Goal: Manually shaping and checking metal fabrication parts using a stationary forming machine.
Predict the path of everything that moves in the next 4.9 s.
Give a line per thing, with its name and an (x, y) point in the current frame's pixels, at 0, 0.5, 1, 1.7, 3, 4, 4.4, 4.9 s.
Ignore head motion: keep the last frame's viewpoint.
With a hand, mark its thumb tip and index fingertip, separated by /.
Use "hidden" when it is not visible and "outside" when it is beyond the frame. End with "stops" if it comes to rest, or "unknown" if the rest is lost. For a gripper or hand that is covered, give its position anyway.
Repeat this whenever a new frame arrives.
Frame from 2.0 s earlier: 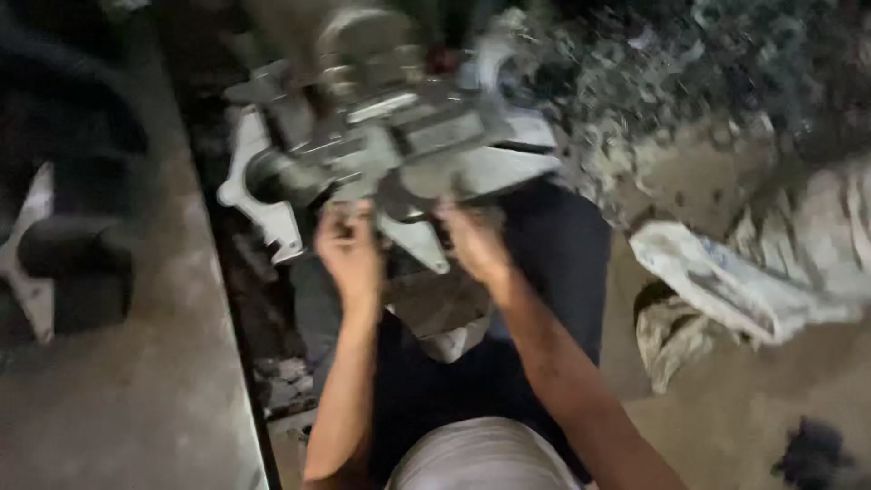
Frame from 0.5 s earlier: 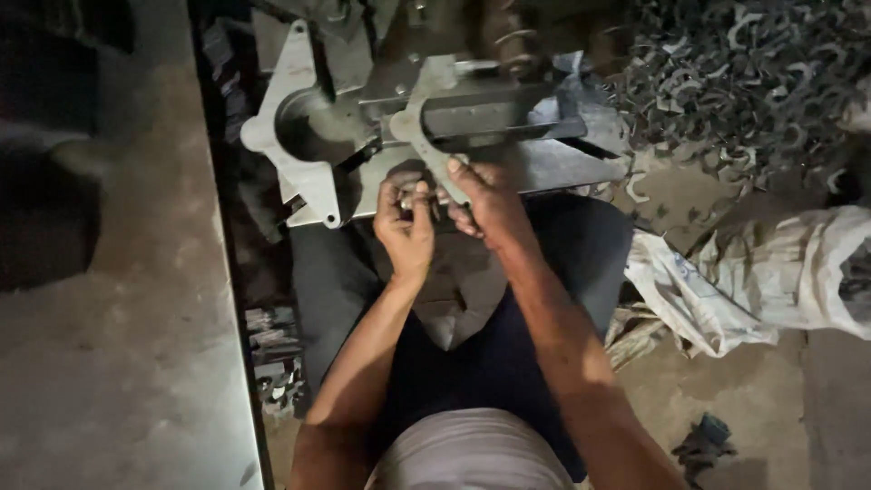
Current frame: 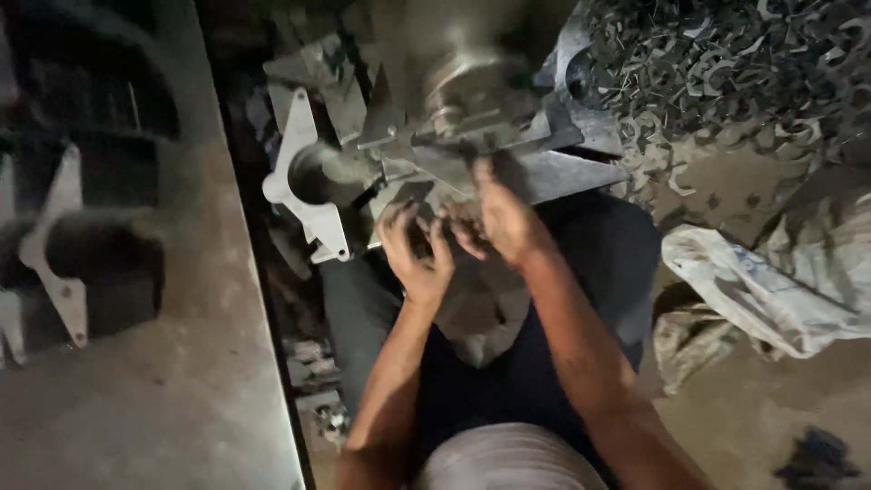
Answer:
grey metal bracket plate: (442, 166) (443, 175) (507, 132) (507, 134) (522, 146) (486, 203) (474, 204) (468, 199)
left hand: (432, 218)/(413, 206) (403, 168)/(407, 172) (462, 206)/(460, 196) (471, 208)/(462, 199) (480, 220)/(483, 215) (450, 239)/(435, 166) (431, 232)/(429, 163) (436, 223)/(433, 158)
right hand: (475, 164)/(450, 209) (514, 153)/(481, 144) (473, 197)/(463, 169) (468, 208)/(460, 179) (502, 184)/(505, 167) (472, 257)/(472, 245) (461, 252)/(457, 242) (465, 238)/(455, 229)

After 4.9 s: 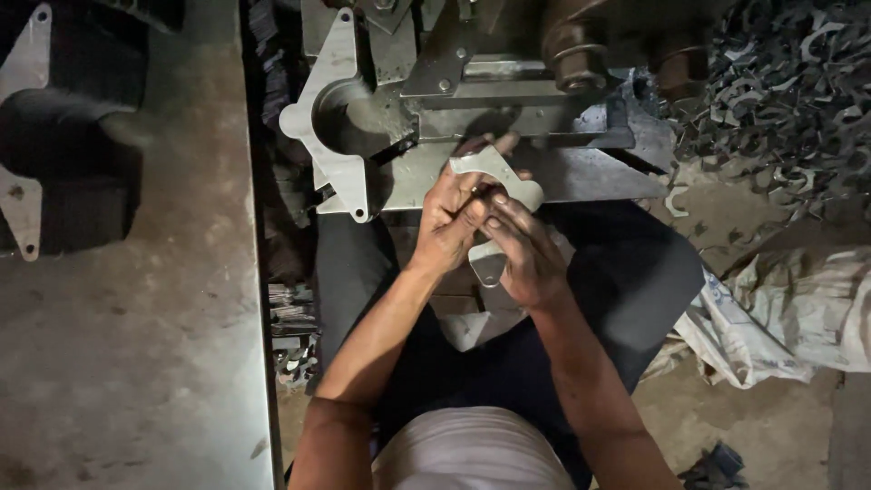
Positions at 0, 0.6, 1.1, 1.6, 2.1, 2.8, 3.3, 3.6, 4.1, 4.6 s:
grey metal bracket plate: (514, 191) (500, 178) (503, 174) (504, 193) (507, 184) (502, 184) (494, 188) (496, 186) (529, 200) (505, 193)
left hand: (480, 208)/(486, 138) (472, 188)/(467, 139) (469, 187)/(462, 147) (476, 183)/(457, 145) (453, 184)/(440, 172) (444, 178)/(432, 170) (455, 171)/(437, 160) (472, 175)/(452, 128) (474, 190)/(462, 169) (492, 222)/(486, 164)
right hand: (498, 229)/(492, 218) (483, 236)/(494, 209) (499, 228)/(508, 204) (557, 174)/(594, 123) (545, 179)/(573, 142) (537, 176)/(564, 148) (534, 181)/(572, 144) (557, 169)/(563, 131) (561, 180)/(576, 140) (525, 192)/(528, 154)

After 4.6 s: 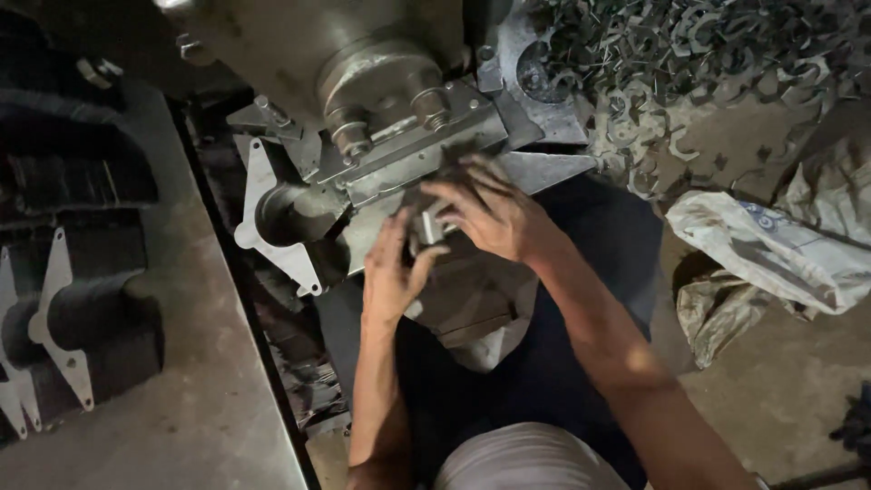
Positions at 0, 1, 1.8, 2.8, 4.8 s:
grey metal bracket plate: (433, 222) (404, 151) (406, 136) (459, 174) hidden
grey metal bracket plate: (253, 233) (253, 233) (253, 233) (214, 246) (412, 184)
left hand: (442, 249)/(408, 206) (379, 205)/(354, 184) (363, 193)/(355, 181) (204, 228)/(197, 254) (406, 204)/(405, 203)
right hand: (447, 214)/(427, 186) (455, 166)/(456, 141) (450, 156)/(445, 134) (487, 148)/(479, 138) (441, 226)/(431, 230)

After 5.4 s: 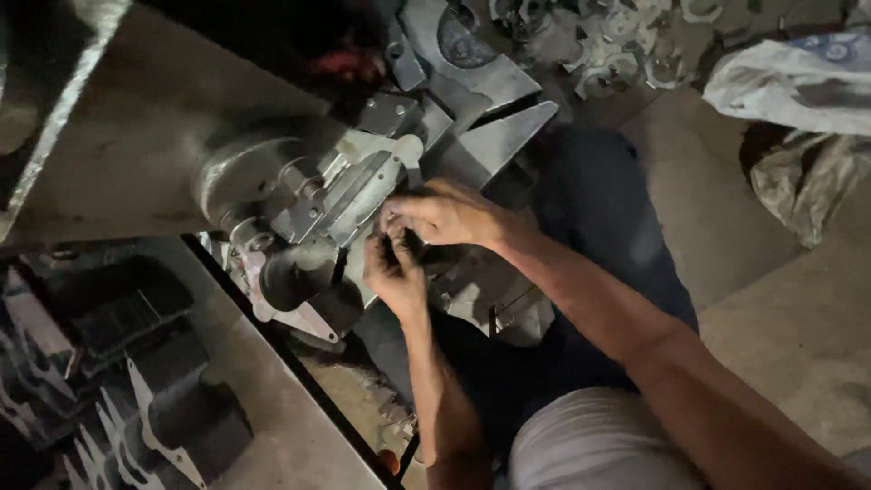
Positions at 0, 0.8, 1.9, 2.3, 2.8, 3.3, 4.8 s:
grey metal bracket plate: (400, 150) (371, 167) (346, 177) (346, 181) (506, 62) hidden hidden
rusty metal bracket plate: (269, 308) (269, 308) (269, 308) (269, 308) (247, 329) (348, 244) hidden
left hand: (394, 233)/(395, 230) (365, 209)/(355, 179) (340, 233)/(331, 241) (327, 259)/(283, 264) (244, 320)/(235, 337) (344, 251)/(364, 266) (362, 187)/(366, 184)
right hand: (407, 221)/(384, 220) (405, 202)/(394, 176) (402, 166)/(379, 153) (376, 183)/(375, 152) (479, 123)/(476, 111) (392, 251)/(404, 274) (401, 178)/(394, 147)

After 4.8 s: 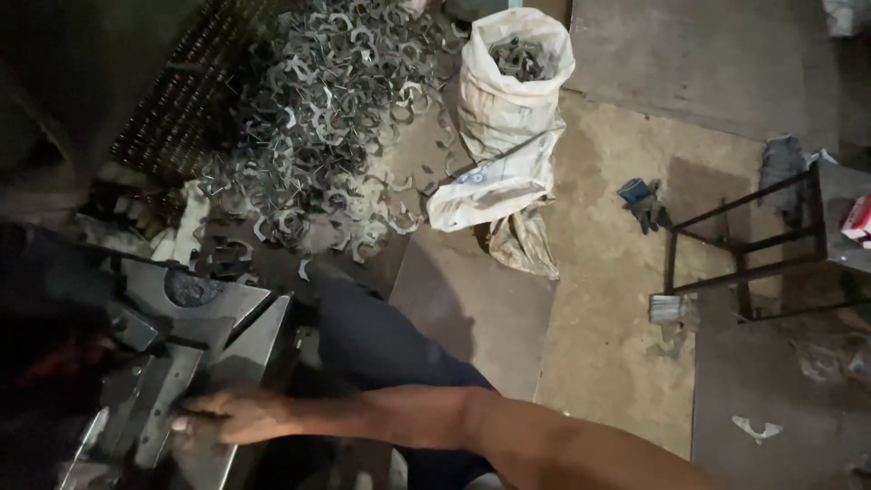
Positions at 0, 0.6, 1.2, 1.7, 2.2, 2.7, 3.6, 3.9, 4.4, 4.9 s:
rusty metal bracket plate: hidden (182, 436) (188, 427) (180, 441) (173, 456) (165, 471) (113, 487) outside (206, 338) hidden
left hand: (178, 476)/(182, 469) outside outside outside unknown
right hand: (192, 447)/(179, 420) (222, 487)/outside (230, 482)/outside outside/(138, 462) (204, 450)/(174, 424) (252, 429)/(220, 425) (200, 423)/(186, 416) (188, 435)/(174, 417) (238, 322)/(228, 323) outside

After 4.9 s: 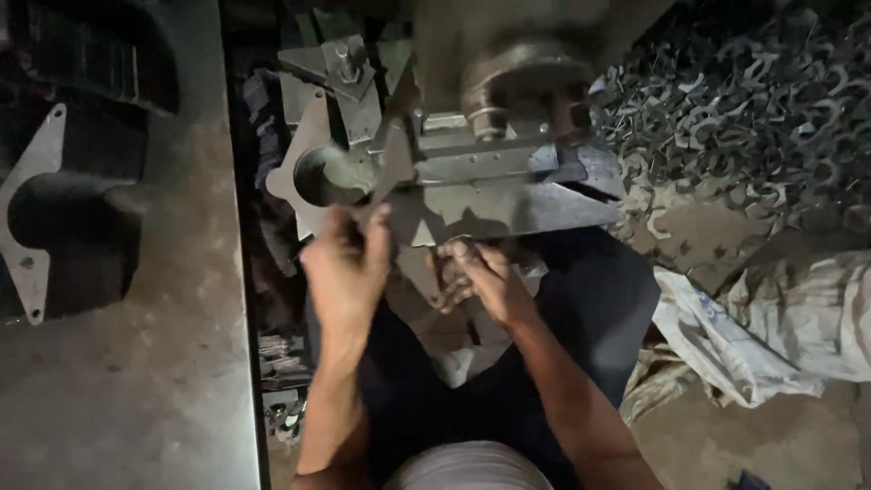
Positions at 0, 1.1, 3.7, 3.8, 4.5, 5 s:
rusty metal bracket plate: (381, 211) (403, 201) hidden hidden (513, 152) (503, 153)
left hand: (380, 209)/(362, 227) (397, 212)/(365, 193) unknown
right hand: (462, 245)/(438, 258) (471, 236)/(446, 261) (495, 149)/(476, 140) (486, 152)/(465, 130) (476, 207)/(468, 191) (471, 208)/(460, 183)

